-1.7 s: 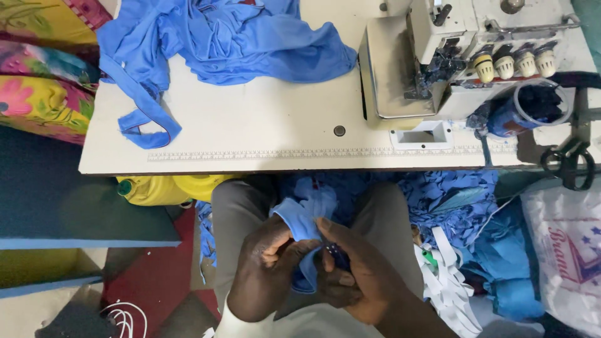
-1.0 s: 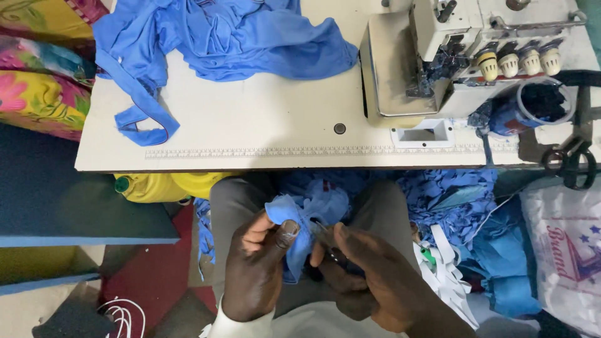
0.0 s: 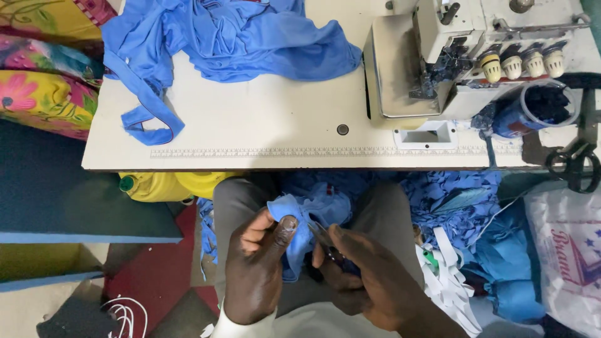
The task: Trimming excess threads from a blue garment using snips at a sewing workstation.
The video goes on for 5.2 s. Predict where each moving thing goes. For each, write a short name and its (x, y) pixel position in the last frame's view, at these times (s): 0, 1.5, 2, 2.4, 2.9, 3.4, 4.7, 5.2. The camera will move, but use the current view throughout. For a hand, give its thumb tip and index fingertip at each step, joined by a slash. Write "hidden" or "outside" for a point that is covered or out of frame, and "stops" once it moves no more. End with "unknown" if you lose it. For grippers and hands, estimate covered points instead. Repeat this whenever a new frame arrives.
left hand: (294, 221)/(300, 217) (302, 225)/(306, 226) (308, 229)/(308, 240) (294, 228)/(303, 228) (294, 220)/(301, 236) (296, 225)/(300, 217) (292, 221)/(296, 224) (303, 228)/(303, 234)
right hand: (335, 226)/(317, 264) (327, 226)/(321, 265) (318, 220)/(321, 268) (318, 231)/(317, 269) (322, 231)/(311, 264) (315, 232)/(320, 270) (336, 231)/(306, 263) (331, 228)/(314, 263)

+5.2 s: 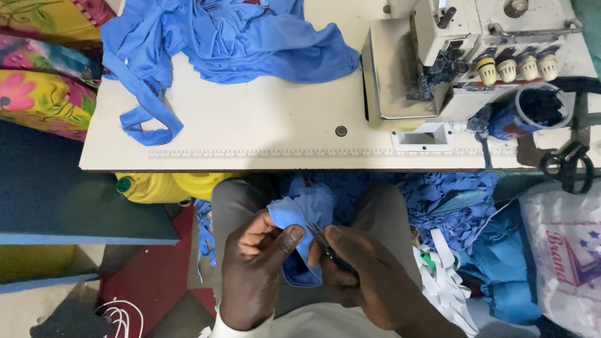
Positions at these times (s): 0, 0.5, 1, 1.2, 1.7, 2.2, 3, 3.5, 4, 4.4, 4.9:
dark-handled thread snips: (328, 250) (331, 254) (322, 247) (323, 248) (335, 232) (321, 249) (329, 249) (334, 250) (323, 241) (331, 245) (329, 245)
left hand: (303, 227)/(303, 234) (314, 235)/(312, 240) (291, 222)/(297, 224) (298, 224)/(300, 236) (315, 241)/(319, 245) (281, 218)/(291, 215) (306, 227)/(308, 234) (316, 234)/(315, 247) (297, 219)/(304, 210) (300, 219)/(302, 219) (302, 221)/(303, 220)
right hand: (330, 228)/(314, 263) (320, 224)/(320, 263) (330, 230)/(299, 254) (331, 229)/(300, 256) (330, 230)/(328, 254) (334, 233)/(304, 265) (334, 224)/(309, 259) (317, 225)/(340, 262) (331, 237)/(322, 272) (341, 229)/(313, 261) (336, 223)/(316, 261)

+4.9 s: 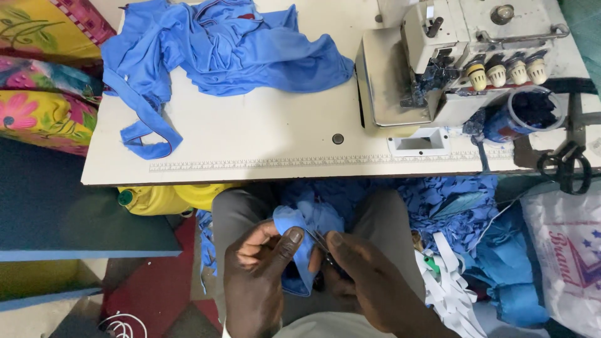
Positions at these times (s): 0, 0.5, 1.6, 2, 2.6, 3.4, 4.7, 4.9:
blue garment: (303, 230) (310, 232) (309, 225) (303, 226) (304, 229) (306, 228) (315, 226) (310, 228)
dark-handled thread snips: (327, 254) (336, 255) (336, 251) (334, 255) (335, 256) (338, 255) (342, 255) (334, 255)
left hand: (299, 231)/(301, 230) (312, 239)/(313, 235) (304, 226)/(308, 230) (308, 233)/(309, 242) (308, 232)/(310, 250) (309, 237)/(317, 234) (327, 245)/(333, 261) (305, 246)/(310, 216)
right hand: (332, 232)/(314, 271) (331, 227)/(329, 269) (346, 234)/(320, 265) (341, 233)/(322, 267) (340, 232)/(322, 270) (344, 228)/(323, 267) (330, 226)/(339, 268) (327, 233)/(335, 270)

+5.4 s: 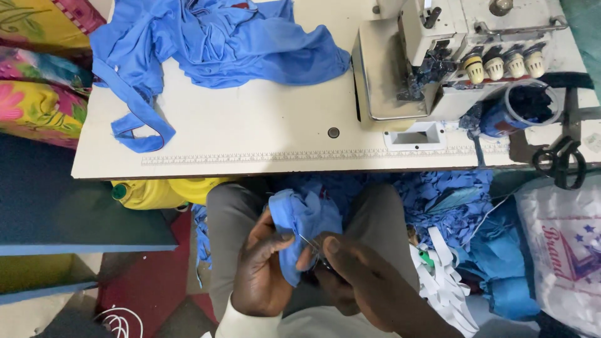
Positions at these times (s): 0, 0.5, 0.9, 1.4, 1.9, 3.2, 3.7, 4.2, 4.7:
dark-handled thread snips: (318, 253) (324, 253) (322, 253) (326, 252) (327, 255) (323, 254) (324, 256) (329, 259) hidden
left hand: (291, 236)/(300, 213) (288, 223)/(304, 224) (294, 229)/(293, 229) (307, 234)/(305, 247) (308, 242)/(307, 239) (291, 230)/(298, 224) (296, 231)/(301, 241) (306, 240)/(312, 238) (300, 250)/(307, 238)
right hand: (330, 241)/(302, 271) (331, 231)/(306, 262) (331, 231)/(307, 269) (330, 223)/(312, 265) (324, 224)/(325, 273) (330, 235)/(306, 270) (326, 233)/(304, 270) (320, 227)/(323, 275) (307, 240)/(333, 276)

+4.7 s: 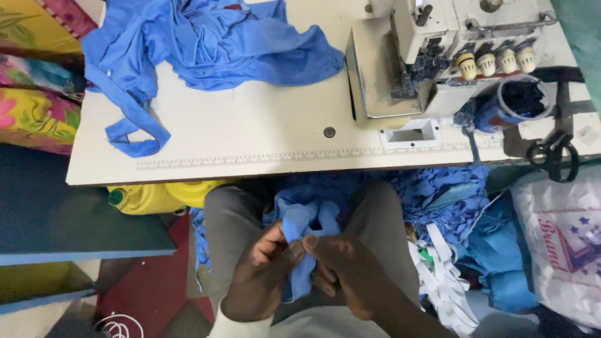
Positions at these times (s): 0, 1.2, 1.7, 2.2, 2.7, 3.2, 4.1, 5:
dark-handled thread snips: hidden (331, 255) (335, 249) (318, 250) (331, 250) (333, 246) (336, 246) (335, 241)
left hand: (301, 247)/(307, 235) (307, 233)/(308, 231) (314, 240)/(317, 234) (300, 229)/(299, 225) (304, 226)/(303, 228) (310, 231)/(308, 231) (317, 237)/(316, 239) (284, 243)/(303, 213)
right hand: (307, 238)/(335, 272) (330, 231)/(324, 270) (344, 286)/(321, 221) (331, 240)/(302, 265) (336, 225)/(314, 262) (337, 224)/(316, 258) (335, 226)/(333, 264) (306, 249)/(317, 231)

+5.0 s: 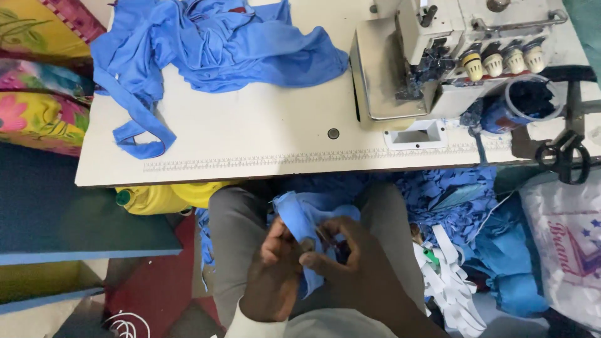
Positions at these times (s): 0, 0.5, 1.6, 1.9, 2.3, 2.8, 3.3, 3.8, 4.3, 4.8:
dark-handled thread snips: (335, 247) (337, 251) (326, 250) (329, 252) (336, 257) (333, 258) (330, 258) (331, 262) (331, 261) (332, 268)
left hand: (283, 250)/(303, 220) (295, 223)/(296, 213) (300, 232)/(295, 231) (306, 235)/(302, 238) (313, 242)/(308, 246) (301, 240)/(308, 216) (300, 237)/(301, 242) (305, 240)/(304, 247) (306, 239)/(303, 246) (313, 252)/(309, 253)
right hand: (306, 255)/(318, 237) (312, 255)/(318, 259) (337, 234)/(304, 260) (334, 229)/(312, 262) (318, 228)/(325, 268) (317, 235)/(325, 272) (330, 239)/(309, 272) (330, 243)/(309, 273) (330, 240)/(310, 274) (320, 281)/(317, 244)

